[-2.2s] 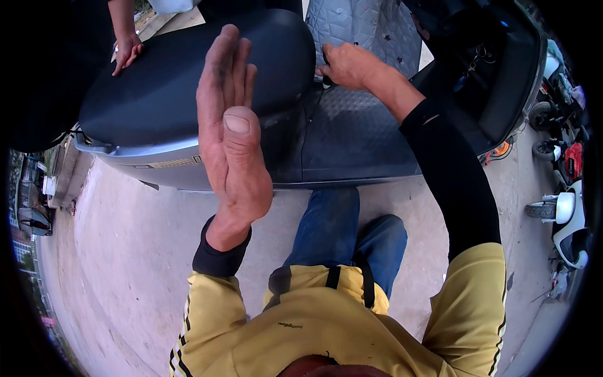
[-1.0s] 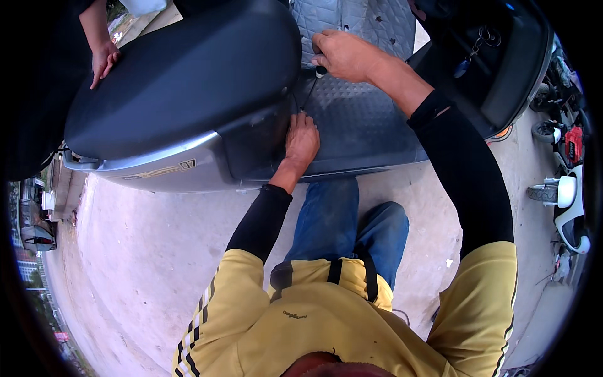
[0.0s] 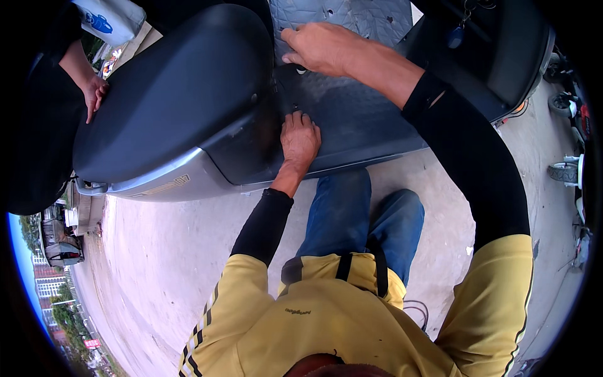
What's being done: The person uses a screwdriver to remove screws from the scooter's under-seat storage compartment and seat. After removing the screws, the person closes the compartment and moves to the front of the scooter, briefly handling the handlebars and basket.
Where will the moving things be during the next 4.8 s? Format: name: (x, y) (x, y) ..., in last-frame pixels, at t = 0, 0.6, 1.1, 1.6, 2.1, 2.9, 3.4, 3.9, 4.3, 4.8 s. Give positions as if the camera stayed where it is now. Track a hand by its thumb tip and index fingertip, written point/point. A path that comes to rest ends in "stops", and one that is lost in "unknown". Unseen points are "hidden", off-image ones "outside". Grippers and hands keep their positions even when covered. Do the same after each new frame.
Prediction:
green-handled screwdriver: (301, 72) (275, 79) (277, 79) (265, 80) (276, 81) (268, 87) (274, 82) stops
left hand: (312, 125)/(307, 120) (302, 129)/(297, 125) (298, 131)/(293, 128) (297, 130)/(292, 125) (294, 132)/(288, 127) (296, 137)/(291, 131) (296, 132)/(291, 128) (296, 132)/(291, 128) (296, 131)/(291, 126) (299, 128)/(294, 123)
right hand: (295, 58)/(297, 44) (267, 67)/(268, 49) (267, 58)/(275, 47) (254, 66)/(260, 48) (267, 65)/(278, 50) (263, 70)/(263, 51) (269, 69)/(268, 54) (272, 61)/(278, 49) (266, 63)/(268, 51) (263, 65)/(274, 50)

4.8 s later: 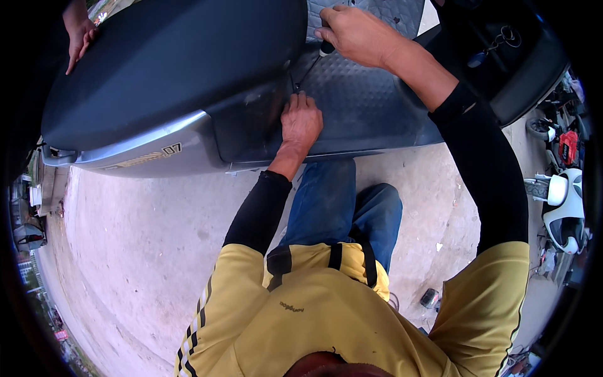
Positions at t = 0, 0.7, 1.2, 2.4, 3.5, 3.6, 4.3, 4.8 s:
green-handled screwdriver: (322, 54) (314, 53) (320, 62) (336, 54) (346, 46) (348, 46) (456, 184) (410, 296)
left hand: (314, 109)/(309, 103) (311, 109)/(306, 104) (309, 117)/(304, 112) (318, 111)/(313, 105) (328, 111)/(324, 103) (329, 110)/(326, 103) (332, 111)/(332, 104) (402, 152)/(404, 138)
right hand: (317, 31)/(326, 20) (312, 39)/(322, 21) (327, 45)/(333, 35) (327, 28)/(335, 24) (343, 32)/(348, 21) (343, 31)/(350, 23) (469, 199)/(468, 200) (409, 302)/(411, 299)

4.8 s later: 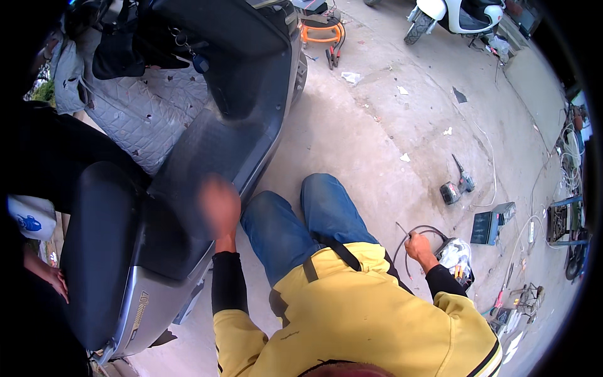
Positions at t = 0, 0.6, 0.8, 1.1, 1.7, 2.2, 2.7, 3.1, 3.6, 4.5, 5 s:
green-handled screwdriver: (407, 235) (426, 171) (427, 161) (431, 165) (458, 239) (486, 350) (518, 368) hidden hidden hidden hidden
left hand: (227, 186)/(219, 178) (274, 149)/(254, 139) (279, 148)/(258, 136) (279, 154)/(258, 142) (302, 246)/(294, 238) outside unknown
right hand: (410, 239)/(412, 235) (422, 201)/(421, 200) (425, 189)/(424, 190) (423, 191)/(421, 191) (445, 257)/(445, 252) (477, 357)/(472, 356) unknown

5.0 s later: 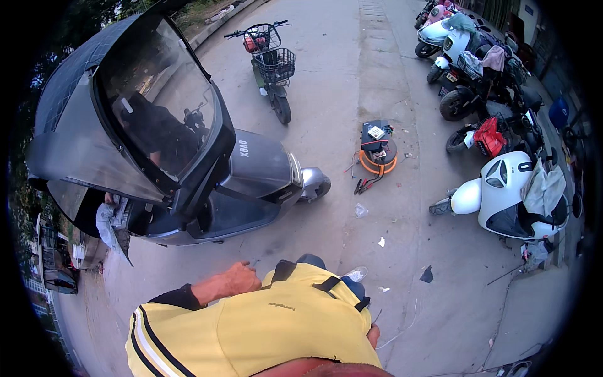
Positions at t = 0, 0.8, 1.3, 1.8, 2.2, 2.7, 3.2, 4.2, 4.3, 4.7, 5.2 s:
green-handled screwdriver: (377, 319) (450, 188) (456, 97) (400, 158) (444, 207) (401, 214) (363, 286) (363, 286) (363, 286) (363, 286) hidden
left hand: (248, 292)/(247, 288) (404, 166)/(393, 168) (431, 95)/(428, 94) (415, 159)/(418, 158) (443, 208)/(447, 208) (430, 178)/(430, 180) (436, 113)/(436, 115) (386, 43)/(385, 46) (377, 40)/(377, 43) (335, 6)/(333, 9) outside
right hand: (373, 322)/(369, 323) (450, 189)/(448, 189) (466, 92)/(462, 93) (454, 95)/(453, 100) (440, 74)/(437, 77) (453, 106)/(452, 109) (462, 79)/(462, 83) (412, 27)/(412, 31) (403, 23)/(404, 26) (370, 13)/(372, 17) outside

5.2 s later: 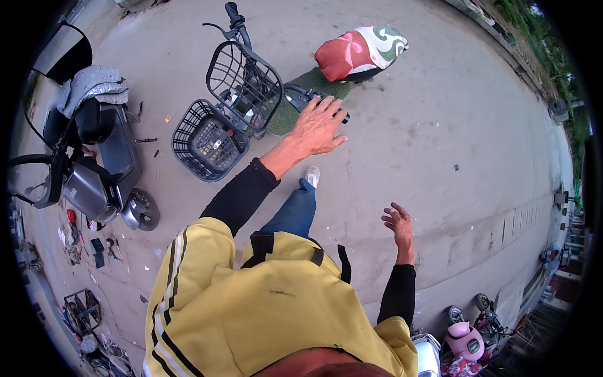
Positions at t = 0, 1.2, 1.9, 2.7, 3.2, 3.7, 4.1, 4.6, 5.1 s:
small e-bike with basket and green footboard: (269, 106) (269, 106) (285, 47) (263, 52) (284, 43) outside outside outside (312, 10)
left hand: (340, 138)/(340, 113) (367, 88)/(338, 96) (358, 78)/(334, 90) (337, 75)/(312, 87) (343, 71)/(326, 80) (357, 19)/(350, 18) (363, 10)/(356, 8) (360, 13)/(351, 9) (358, 14)/(348, 10)
right hand: (389, 214)/(390, 207) (415, 64)/(411, 60) outside outside/(228, 1) outside outside outside outside (288, 20)/(285, 23)

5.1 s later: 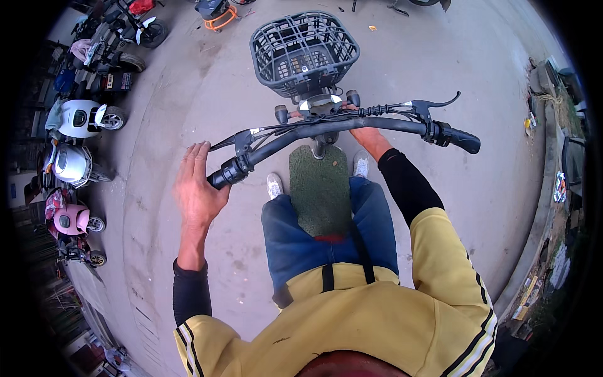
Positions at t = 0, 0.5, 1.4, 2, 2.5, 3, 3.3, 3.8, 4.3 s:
small e-bike with basket and green footboard: (320, 137) (353, 137) (363, 164) (410, 66) (470, 9) (496, 10) (504, 12) (511, 12) (516, 12)
left hand: (219, 177)/(207, 143) (223, 175)/(210, 140) (206, 186)/(207, 162) outside outside outside outside outside outside
right hand: (350, 119)/(344, 110) (396, 162)/(398, 143) (463, 169)/(465, 158) (460, 146)/(466, 136) (494, 61)/(496, 59) (515, 46)/(516, 46) (524, 45)/(527, 44) (536, 36)/(537, 36) (540, 33)/(540, 31)

